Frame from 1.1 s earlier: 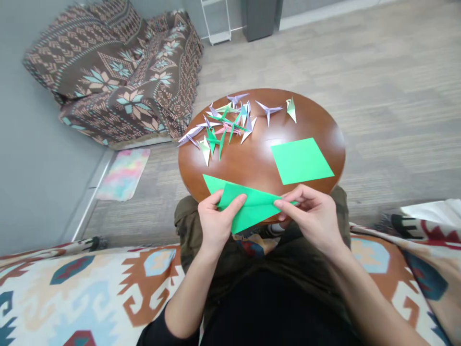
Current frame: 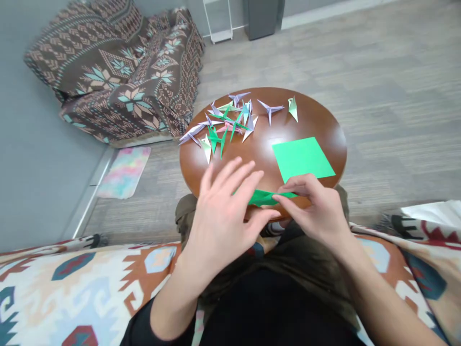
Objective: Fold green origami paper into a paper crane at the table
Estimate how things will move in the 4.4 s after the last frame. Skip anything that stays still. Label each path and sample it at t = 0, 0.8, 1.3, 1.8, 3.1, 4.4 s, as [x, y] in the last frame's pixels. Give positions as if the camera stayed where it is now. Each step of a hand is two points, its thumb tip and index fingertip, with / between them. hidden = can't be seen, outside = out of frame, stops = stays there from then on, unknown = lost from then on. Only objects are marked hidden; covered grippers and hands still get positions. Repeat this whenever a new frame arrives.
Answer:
folded green origami paper: [261, 199] [260, 208] [256, 207] [256, 217] [258, 216] [278, 229]
left hand: [278, 212]/[274, 178] [262, 207]/[261, 214] [254, 205]/[253, 211] [267, 212]/[262, 219] [267, 203]/[266, 213] [279, 197]/[269, 201]
right hand: [275, 198]/[283, 193] [273, 206]/[278, 212] [273, 212]/[276, 197] [272, 205]/[277, 209] [295, 182]/[282, 196] [267, 214]/[272, 221]

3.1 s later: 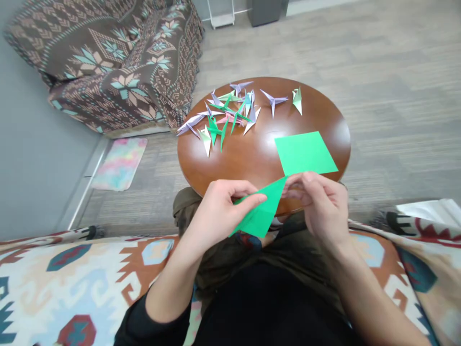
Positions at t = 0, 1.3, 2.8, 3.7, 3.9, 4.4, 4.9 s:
folded green origami paper: [259, 210] [279, 224] [279, 217] [273, 225] [278, 223] [271, 216] [272, 215]
left hand: [269, 198]/[268, 208] [282, 192]/[270, 196] [280, 192]/[265, 198] [276, 200]/[266, 198] [276, 196]/[266, 196] [275, 198]/[265, 197] [271, 205]/[269, 205]
right hand: [299, 176]/[285, 191] [268, 209]/[273, 216] [263, 205]/[274, 207] [262, 205]/[267, 210] [261, 201]/[272, 207] [264, 208]/[272, 212] [269, 210]/[273, 214]

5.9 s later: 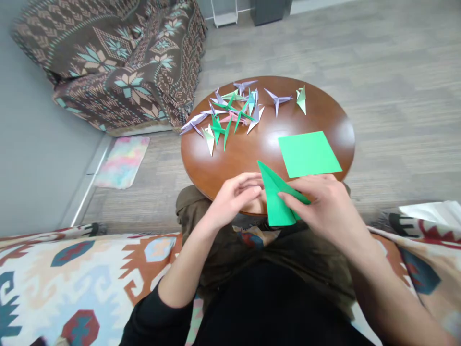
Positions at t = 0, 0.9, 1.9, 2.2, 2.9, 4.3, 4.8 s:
folded green origami paper: [279, 197] [268, 180] [263, 194] [273, 206] [275, 215] [281, 212] [279, 214]
left hand: [263, 188]/[266, 180] [250, 176]/[260, 171] [252, 185]/[260, 180] [253, 200]/[250, 195] [264, 196]/[244, 186] [249, 189]/[243, 188] [273, 198]/[265, 198]
right hand: [281, 193]/[288, 206] [264, 202]/[255, 196] [271, 196]/[276, 204] [283, 204]/[290, 214] [278, 209]/[277, 199] [282, 211]/[285, 218] [280, 207]/[283, 217]

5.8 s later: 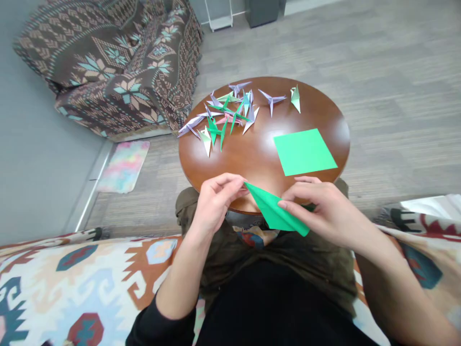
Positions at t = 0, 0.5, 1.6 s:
left hand: [248, 180]/[247, 184] [256, 188]/[249, 190] [276, 206]/[272, 202]

